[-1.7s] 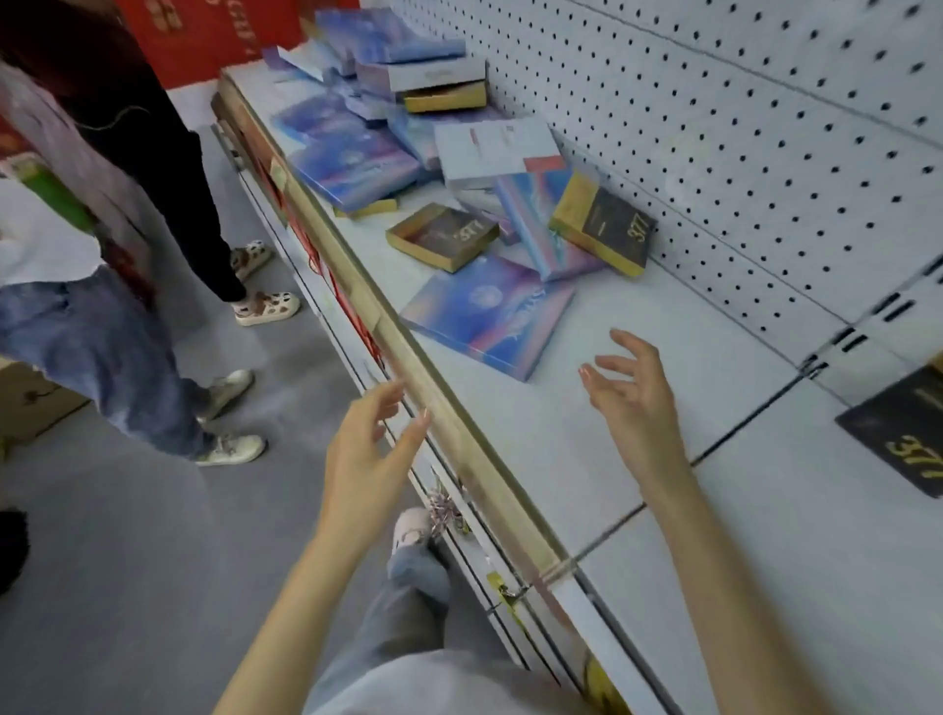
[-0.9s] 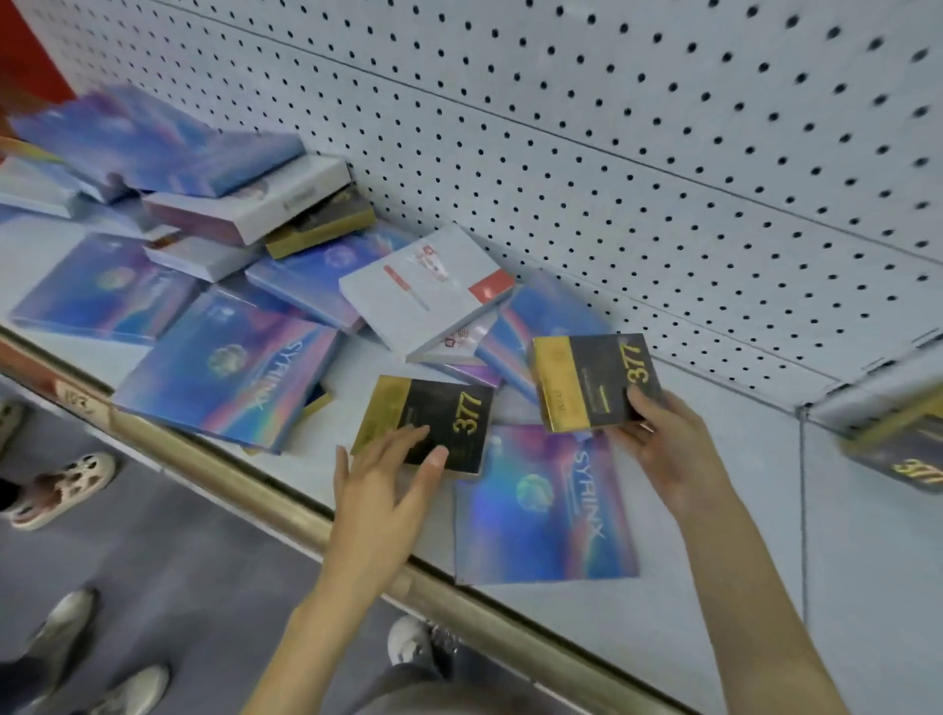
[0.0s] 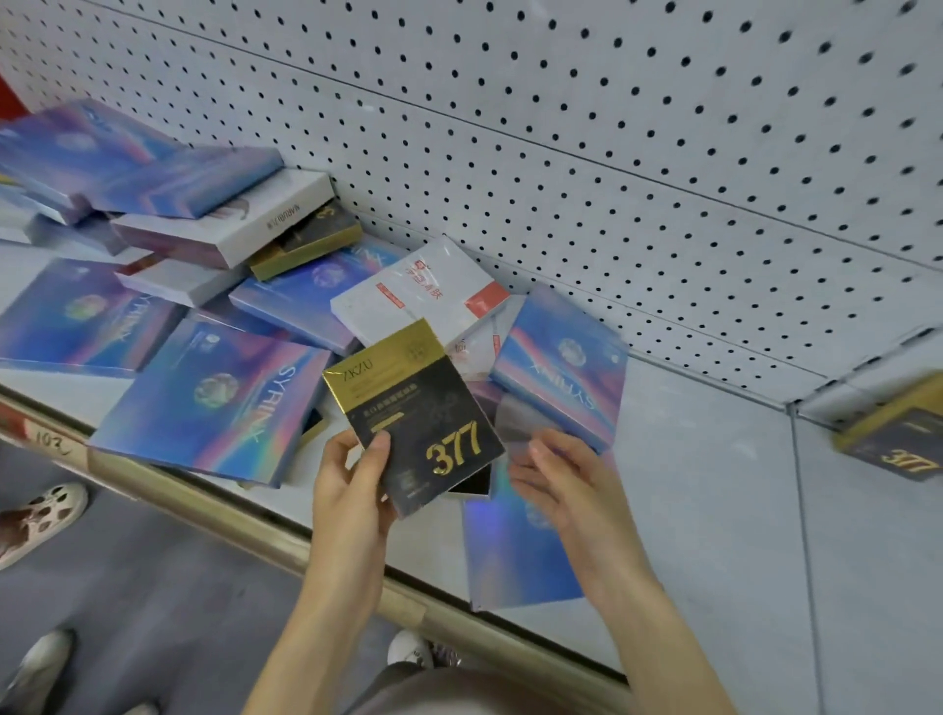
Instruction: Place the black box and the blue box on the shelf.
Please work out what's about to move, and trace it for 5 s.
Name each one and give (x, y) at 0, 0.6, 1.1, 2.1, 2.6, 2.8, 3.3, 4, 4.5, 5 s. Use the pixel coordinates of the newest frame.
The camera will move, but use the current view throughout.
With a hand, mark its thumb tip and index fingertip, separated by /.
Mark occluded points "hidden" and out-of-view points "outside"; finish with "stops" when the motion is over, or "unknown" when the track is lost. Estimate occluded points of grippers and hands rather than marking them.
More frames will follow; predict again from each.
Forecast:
black and gold 377 box: (414, 417) (381, 482) (579, 644) outside outside outside (909, 435) (892, 440) stops
blue holographic SYRINX box: (563, 364) (602, 377) outside outside outside outside outside outside outside outside
left hand: (381, 428)/(387, 423) (339, 474)/(356, 473) (505, 602)/(549, 574) outside (942, 530)/(926, 531) (935, 478)/(923, 456) (902, 432)/(851, 398) outside outside outside
right hand: (528, 444)/(526, 437) (604, 421)/(604, 417) outside outside outside outside outside outside outside outside

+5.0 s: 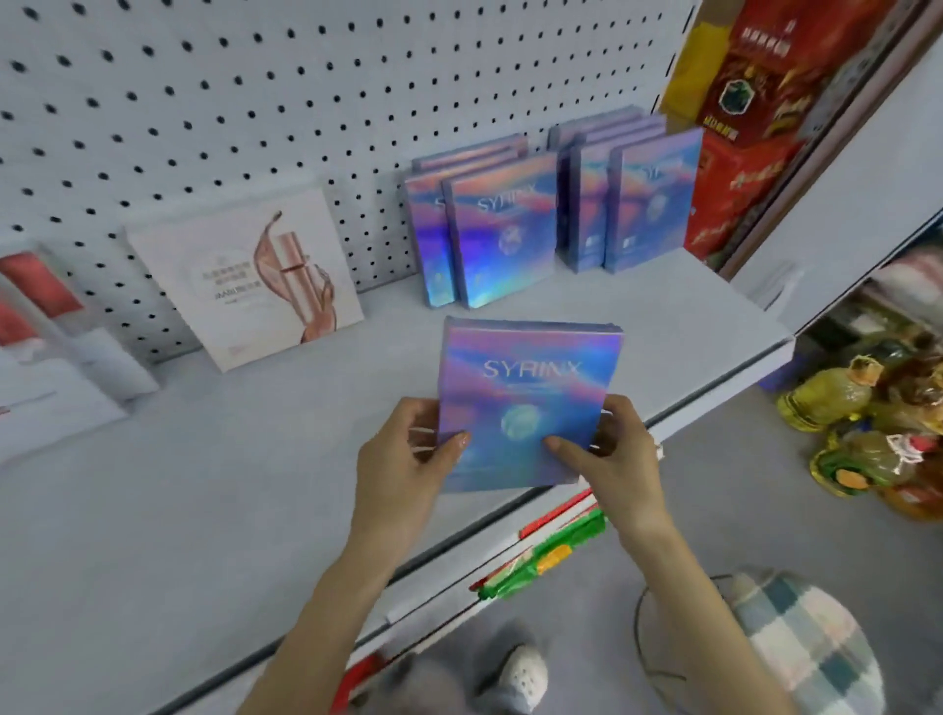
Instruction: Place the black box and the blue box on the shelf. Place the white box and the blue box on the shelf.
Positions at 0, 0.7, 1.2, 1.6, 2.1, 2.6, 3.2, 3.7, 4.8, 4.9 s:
blue holographic SYRINX box: (523, 404) (517, 280) (494, 248) stops
left hand: (461, 438)/(450, 421) (477, 319)/(467, 306) (464, 283)/(447, 278) (464, 295)/(430, 294) (547, 676)/(494, 659) outside unknown
right hand: (545, 441)/(578, 406) (555, 277)/(573, 256) (530, 240)/(547, 217) (552, 272)/(564, 255) (617, 565)/(595, 491) outside unknown

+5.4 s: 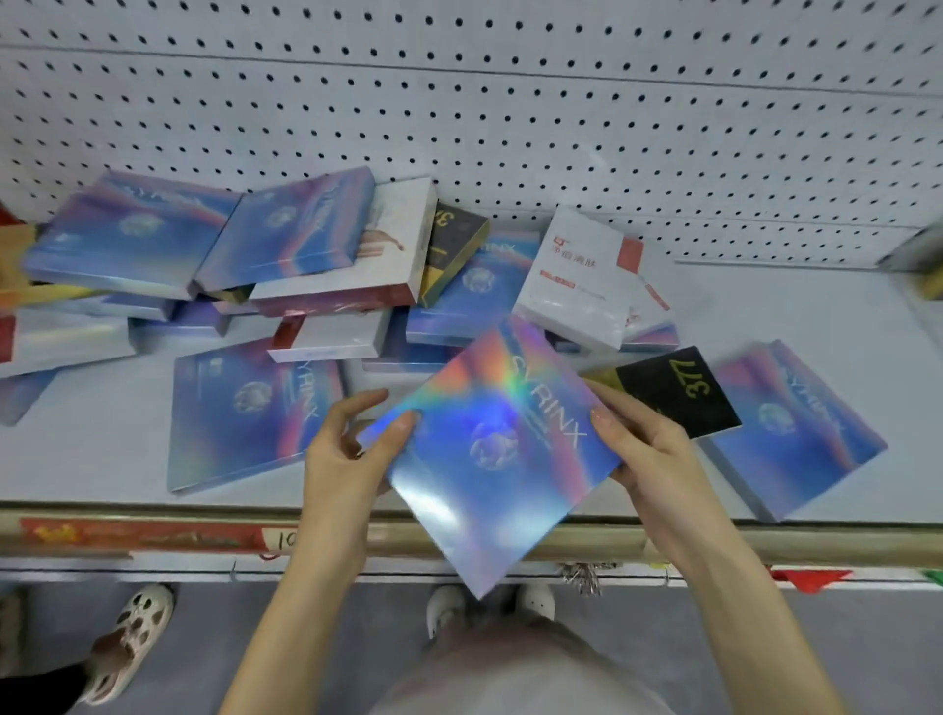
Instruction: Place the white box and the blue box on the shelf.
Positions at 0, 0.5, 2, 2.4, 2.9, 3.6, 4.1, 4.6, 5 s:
blue holographic SYRINX box: (494, 450) (423, 423) outside outside outside outside outside outside outside
white box with red corner: (581, 277) (581, 277) outside outside outside outside outside outside outside
left hand: (412, 419)/(397, 399) (381, 440)/(371, 434) outside outside outside outside outside outside outside
right hand: (588, 411)/(576, 383) (595, 320)/(558, 343) outside outside outside outside outside outside outside

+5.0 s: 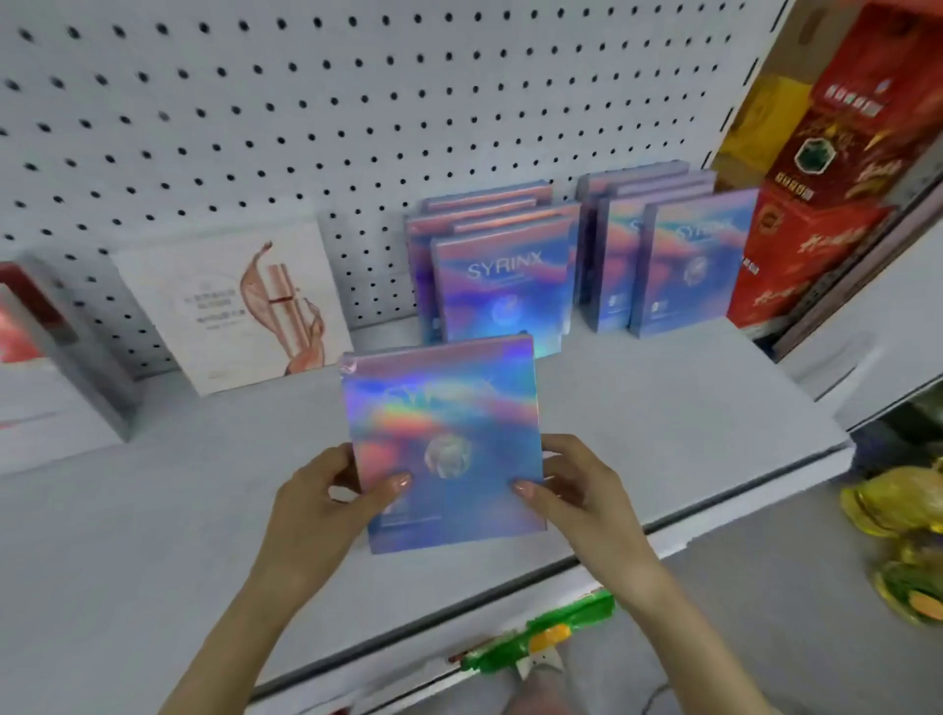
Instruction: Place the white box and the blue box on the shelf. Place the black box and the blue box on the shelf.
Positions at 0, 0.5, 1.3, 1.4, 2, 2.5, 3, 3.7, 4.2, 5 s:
blue holographic SYRINX box: (445, 444) (554, 327) (541, 308) stops
left hand: (399, 480)/(392, 471) (504, 361)/(499, 353) (469, 347)/(428, 345) (445, 396)/(405, 389) outside unknown
right hand: (516, 488)/(518, 454) (600, 359)/(603, 333) (589, 336)/(604, 303) (578, 352)/(596, 316) outside outside unknown

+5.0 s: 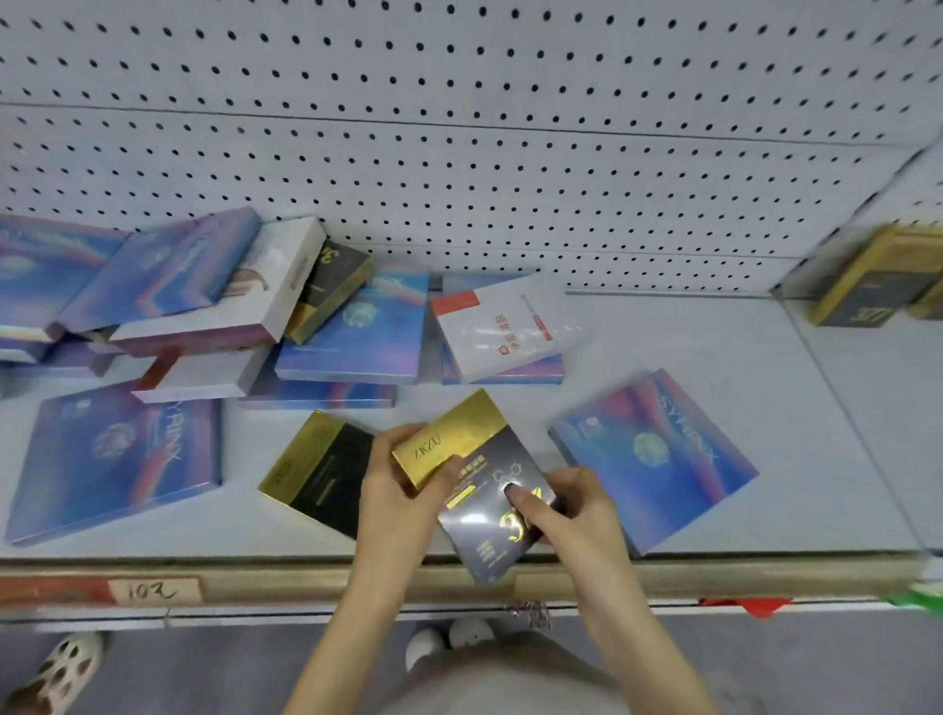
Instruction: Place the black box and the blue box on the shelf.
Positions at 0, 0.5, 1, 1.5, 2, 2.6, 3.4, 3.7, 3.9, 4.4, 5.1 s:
black and gold 377 box: (474, 484) (503, 491) (512, 494) (512, 506) (538, 594) outside outside outside outside outside outside
blue holographic SYRINX box: (654, 457) (645, 458) (626, 457) (639, 430) (771, 527) outside outside outside outside outside outside
left hand: (457, 463)/(432, 429) (488, 453)/(485, 445) (493, 449)/(481, 448) (488, 473)/(478, 459) (497, 557)/(506, 531) outside outside outside outside outside outside
right hand: (507, 489)/(531, 482) (672, 447)/(716, 421) (661, 451)/(695, 439) (634, 475)/(647, 446) (857, 550)/(785, 510) outside outside outside outside outside outside

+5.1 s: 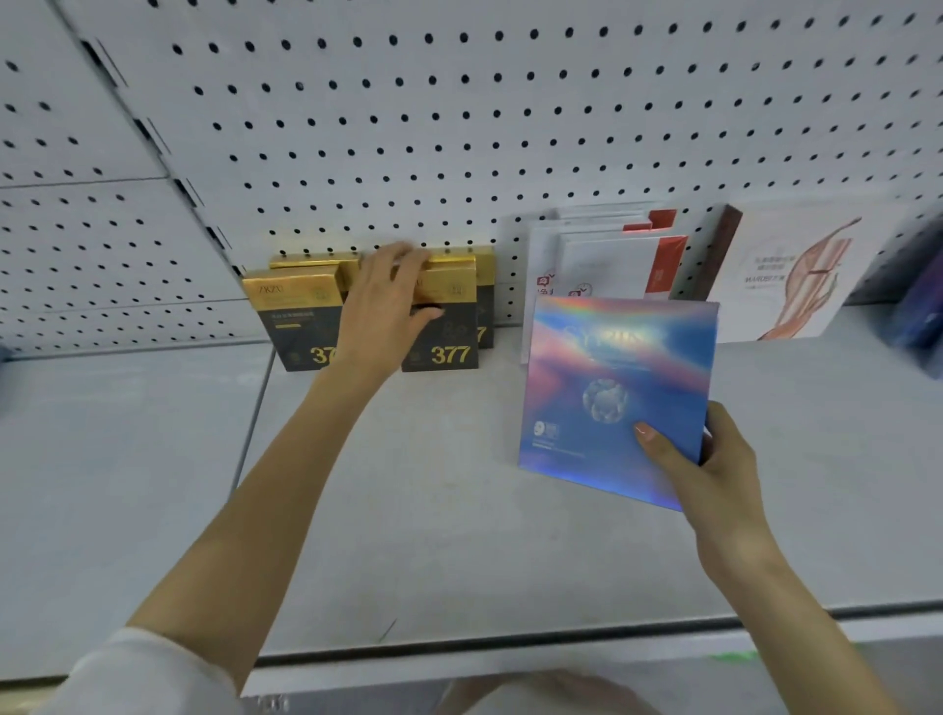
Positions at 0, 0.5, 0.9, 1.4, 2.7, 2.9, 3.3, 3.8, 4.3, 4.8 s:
blue holographic SYRINX box: (617, 402) (688, 416) (919, 447) outside outside outside outside hidden hidden hidden
left hand: (437, 305)/(421, 251) (508, 310)/(497, 277) (780, 430)/(764, 409) outside outside outside outside outside outside outside
right hand: (640, 424)/(662, 405) (697, 451)/(716, 427) (886, 493)/(891, 468) outside outside outside outside outside outside outside

